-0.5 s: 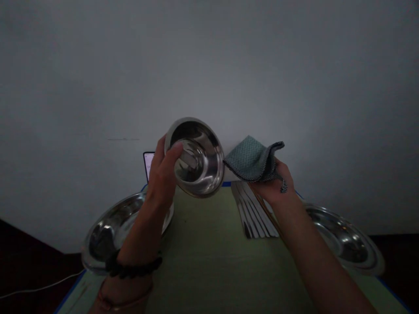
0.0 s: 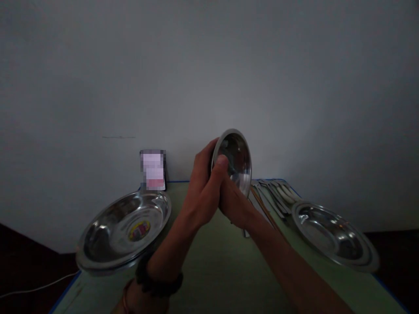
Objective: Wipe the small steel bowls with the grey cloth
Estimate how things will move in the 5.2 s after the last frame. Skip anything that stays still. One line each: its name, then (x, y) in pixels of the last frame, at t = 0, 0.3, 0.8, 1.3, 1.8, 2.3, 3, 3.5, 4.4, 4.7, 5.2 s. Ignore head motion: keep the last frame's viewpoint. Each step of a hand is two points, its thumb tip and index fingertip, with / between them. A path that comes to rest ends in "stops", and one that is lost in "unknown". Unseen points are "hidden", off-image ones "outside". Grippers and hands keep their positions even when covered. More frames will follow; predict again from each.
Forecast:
small steel bowl: (232, 166) (221, 165) (212, 165) (231, 176) (213, 169) (216, 174) (202, 197) (212, 179) (208, 145) (213, 156) (224, 147)
grey cloth: (230, 166) (211, 171) (230, 170) (226, 171) (209, 192) (254, 171) (219, 187) (239, 180) (237, 159) (238, 171) (243, 170)
left hand: (224, 156)/(224, 139) (200, 150)/(207, 135) (200, 152)/(200, 141) (211, 155)/(222, 149) (191, 148)/(200, 149) (199, 168)/(194, 157) (198, 156)/(196, 178) (187, 150)/(188, 164) (207, 169)/(201, 157) (202, 176)/(197, 154) (216, 173)/(202, 137)

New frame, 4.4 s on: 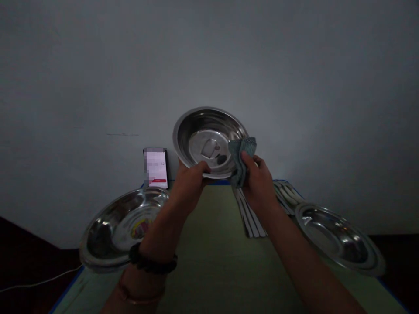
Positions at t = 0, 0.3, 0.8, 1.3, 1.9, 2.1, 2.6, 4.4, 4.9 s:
small steel bowl: (211, 144) (216, 155) (228, 146) (214, 177) (221, 141) (220, 157) (221, 153) (219, 186) (215, 175)
grey cloth: (241, 159) (241, 171) (247, 170) (245, 180) (240, 170) (247, 177) (244, 178) (253, 170) (249, 173)
left hand: (210, 168)/(205, 155) (205, 175)/(201, 152) (221, 172)/(206, 135) (194, 186)/(205, 153) (211, 166)/(192, 128) (200, 173)/(197, 135) (205, 163)/(184, 122) (200, 179)/(202, 137) (202, 190)/(198, 130)
right hand: (242, 155)/(242, 156) (239, 157)/(244, 161) (245, 156)/(249, 158) (237, 163)/(245, 162) (241, 160)/(247, 159) (243, 158)/(251, 156) (241, 156)/(250, 158) (242, 160)/(244, 151) (242, 157)/(247, 152)

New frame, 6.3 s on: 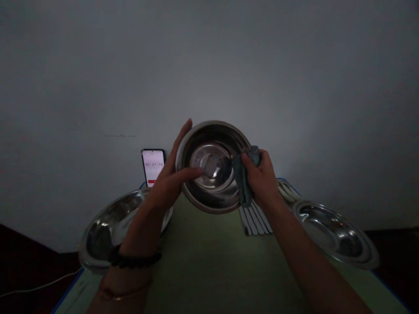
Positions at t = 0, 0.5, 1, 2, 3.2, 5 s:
small steel bowl: (214, 167) (218, 219) (219, 170) (213, 180) (220, 177) (235, 168)
grey cloth: (245, 174) (245, 180) (251, 173) (244, 153) (211, 193) hidden
left hand: (204, 170)/(190, 122) (202, 200)/(223, 162) (208, 172)/(194, 126) (196, 152)/(203, 141) (197, 154)/(203, 152) (219, 154)/(217, 149)
right hand: (243, 153)/(249, 153) (229, 175)/(230, 168) (246, 151)/(252, 152) (249, 157)/(242, 155) (205, 213)/(196, 189) unknown

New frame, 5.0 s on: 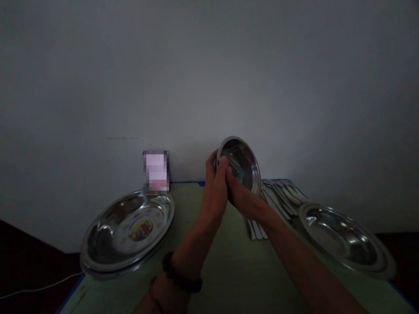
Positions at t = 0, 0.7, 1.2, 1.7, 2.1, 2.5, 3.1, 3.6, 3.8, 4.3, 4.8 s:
small steel bowl: (239, 169) (224, 165) (235, 175) (219, 186) (220, 189) (200, 196) (207, 190) (196, 160) (206, 157) (215, 175) (226, 198)
grey cloth: hidden (238, 172) (231, 174) (248, 183) (258, 151) (212, 172) (228, 174) (216, 171) (214, 163) (229, 156) (235, 172)
left hand: (222, 155)/(220, 150) (211, 151)/(210, 141) (209, 152)/(215, 148) unknown

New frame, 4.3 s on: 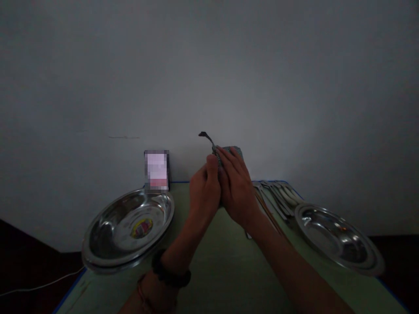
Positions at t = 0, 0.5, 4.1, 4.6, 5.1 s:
small steel bowl: (214, 174) (225, 196) (219, 180) (211, 157) (215, 164)
grey cloth: (228, 157) (234, 172) (256, 159) (250, 172) (257, 163)
left hand: (215, 153)/(224, 177) (219, 160)/(209, 187) unknown
right hand: (221, 169)/(214, 152) (240, 156)/(233, 153) (247, 158)/(243, 157) (240, 160)/(238, 161) (247, 158)/(244, 157)

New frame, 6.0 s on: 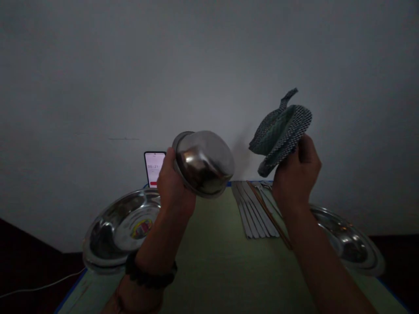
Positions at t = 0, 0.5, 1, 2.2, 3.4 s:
small steel bowl: (204, 163) (219, 156) (217, 164) stops
grey cloth: (280, 134) (222, 163) (246, 159) (242, 157) (251, 156)
left hand: (175, 149)/(185, 145) (204, 151)/(212, 155) (186, 146)/(205, 151) (187, 145)/(208, 147) (187, 139)/(198, 152)
right hand: (288, 141)/(281, 134) (212, 178)/(209, 152) (257, 148)/(245, 139) (245, 156)/(243, 139) (259, 145)/(245, 142)

